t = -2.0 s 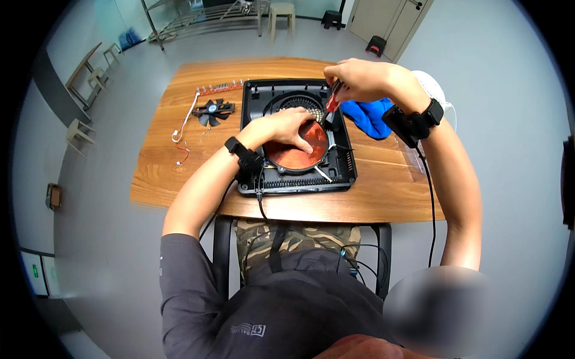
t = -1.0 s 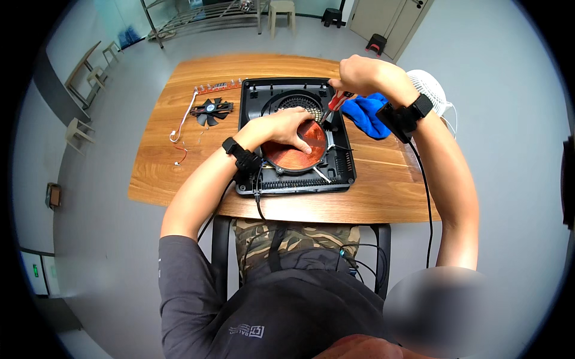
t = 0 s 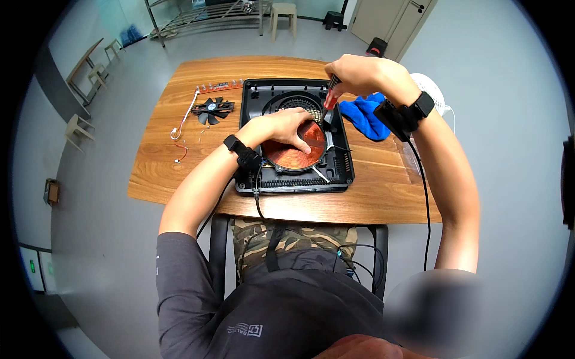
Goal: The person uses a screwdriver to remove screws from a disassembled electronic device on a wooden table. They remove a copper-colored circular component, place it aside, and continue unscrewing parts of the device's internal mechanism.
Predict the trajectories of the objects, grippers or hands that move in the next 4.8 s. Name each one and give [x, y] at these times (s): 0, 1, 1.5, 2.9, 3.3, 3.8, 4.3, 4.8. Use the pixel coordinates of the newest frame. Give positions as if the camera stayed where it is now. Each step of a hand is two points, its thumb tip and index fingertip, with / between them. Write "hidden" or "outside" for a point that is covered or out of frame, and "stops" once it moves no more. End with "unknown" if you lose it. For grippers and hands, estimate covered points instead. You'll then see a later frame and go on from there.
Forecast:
left hand: [306, 152]/[313, 117] [307, 153]/[314, 118] [305, 153]/[312, 117] [305, 149]/[312, 121] [305, 149]/[311, 120] [305, 150]/[312, 120] [306, 148]/[311, 117] [245, 115]/[247, 99]
right hand: [332, 93]/[342, 86] [336, 86]/[343, 82] [323, 89]/[343, 84] [329, 104]/[347, 100] [329, 103]/[347, 100] [329, 105]/[343, 97] [324, 104]/[333, 91] [331, 96]/[339, 87]

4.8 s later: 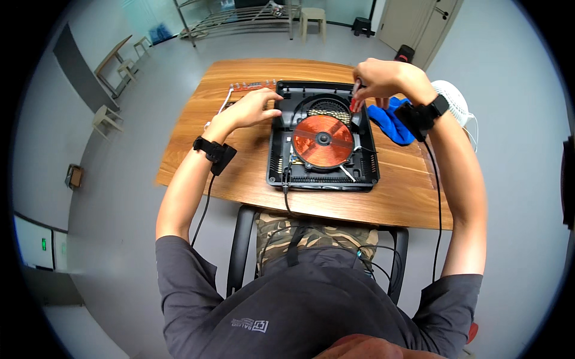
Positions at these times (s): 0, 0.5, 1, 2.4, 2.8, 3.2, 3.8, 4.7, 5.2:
red and black screwdriver: [356, 102] [351, 105] [352, 107] [405, 118] [393, 141] [390, 144] [393, 159] stops
small black cooling fan: [246, 107] [246, 107] [247, 107] [255, 85] [271, 88] [300, 90] [333, 96] [328, 100] [323, 100]
left hand: [278, 114]/[280, 99] [228, 129]/[230, 121] [232, 121]/[234, 113] [239, 89]/[243, 82] [259, 93]/[263, 86] [286, 94]/[291, 85] [316, 99]/[319, 90] [318, 106]/[322, 95] [290, 131]/[293, 120]
right hand: [360, 99]/[368, 91] [354, 103]/[361, 95] [348, 101]/[354, 92] [398, 117]/[408, 113] [391, 152]/[399, 147] [384, 155]/[397, 152] [358, 109]/[359, 92] [345, 111]/[345, 100] [346, 110]/[347, 100]

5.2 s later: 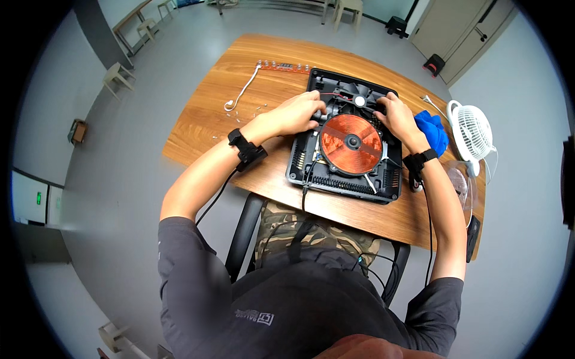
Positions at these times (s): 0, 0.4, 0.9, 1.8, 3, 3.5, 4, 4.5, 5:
left hand: [315, 124]/[321, 113] [311, 131]/[311, 127] [319, 134]/[317, 128] [317, 139]/[315, 133] [331, 109]/[334, 97] [330, 111]/[332, 100] [328, 112]/[331, 100] [332, 109]/[332, 100] [306, 93]/[305, 83]
right hand: [377, 114]/[379, 103] [379, 114]/[382, 103] [380, 115]/[382, 103] [379, 113]/[380, 101] [376, 119]/[378, 110] stops

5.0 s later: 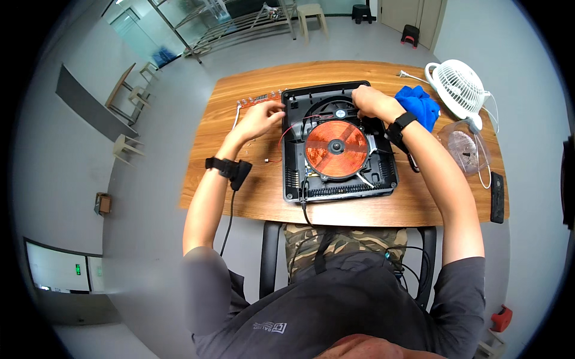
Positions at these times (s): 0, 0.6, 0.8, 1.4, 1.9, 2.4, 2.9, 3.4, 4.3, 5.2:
left hand: [284, 117]/[282, 107] [265, 159]/[268, 154] [266, 159]/[268, 156] [283, 146]/[280, 147] [300, 162]/[300, 158] [301, 161]/[299, 158] [302, 162]/[299, 158] [301, 163]/[298, 157] [285, 147]/[282, 145] [292, 142]/[292, 138]
right hand: [364, 119]/[359, 107] [359, 109]/[354, 104] [362, 113]/[354, 104] [363, 116]/[357, 105] [363, 117]/[358, 105] [362, 117]/[359, 106] [361, 114]/[360, 106] [362, 117]/[358, 106] [361, 116]/[357, 104] [313, 125]/[311, 121]

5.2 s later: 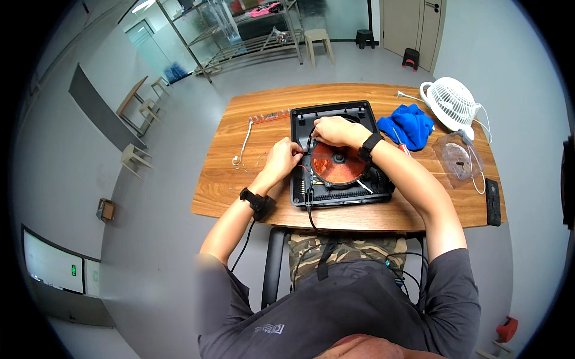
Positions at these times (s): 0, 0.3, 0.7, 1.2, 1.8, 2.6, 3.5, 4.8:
red and black screwdriver: [404, 149] [404, 149] [404, 149] [404, 149] [404, 149] [404, 149] [404, 149] [410, 164]
left hand: [299, 155]/[299, 152] [301, 159]/[299, 156] [301, 159]/[300, 155] [300, 160]/[300, 156] [302, 166]/[298, 161] [305, 180]/[300, 176] [270, 154]/[268, 152] [262, 152]/[263, 149]
right hand: [319, 140]/[317, 137] [316, 141]/[320, 139] [316, 140]/[319, 138] [326, 128]/[317, 126] [328, 135]/[321, 136] [328, 137]/[318, 136] [354, 123]/[347, 120] [399, 151]/[403, 140]

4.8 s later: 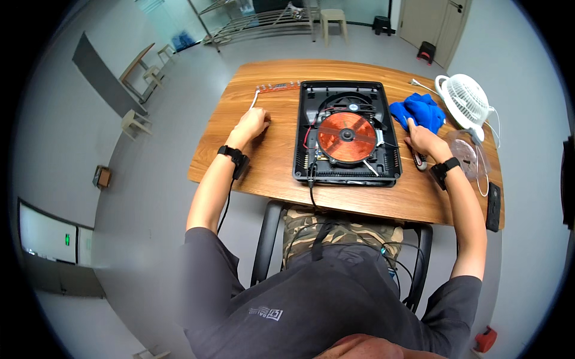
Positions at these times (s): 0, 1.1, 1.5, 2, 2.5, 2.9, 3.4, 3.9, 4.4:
red and black screwdriver: [417, 153] [429, 116] [405, 86] [398, 93] [398, 94] [400, 96] [400, 96] [398, 86] [388, 79]
left hand: [265, 123]/[266, 120] [333, 92]/[334, 89] [368, 102]/[367, 100] [367, 106]/[367, 103] [367, 106]/[367, 103] [367, 108]/[368, 104] stops
right hand: [406, 138]/[411, 127] [429, 121]/[432, 114] [407, 83]/[412, 76] [398, 90]/[404, 83] [399, 91]/[405, 83] [400, 92]/[406, 85] [400, 91]/[407, 86] [389, 76]/[400, 71] [382, 70]/[387, 66]

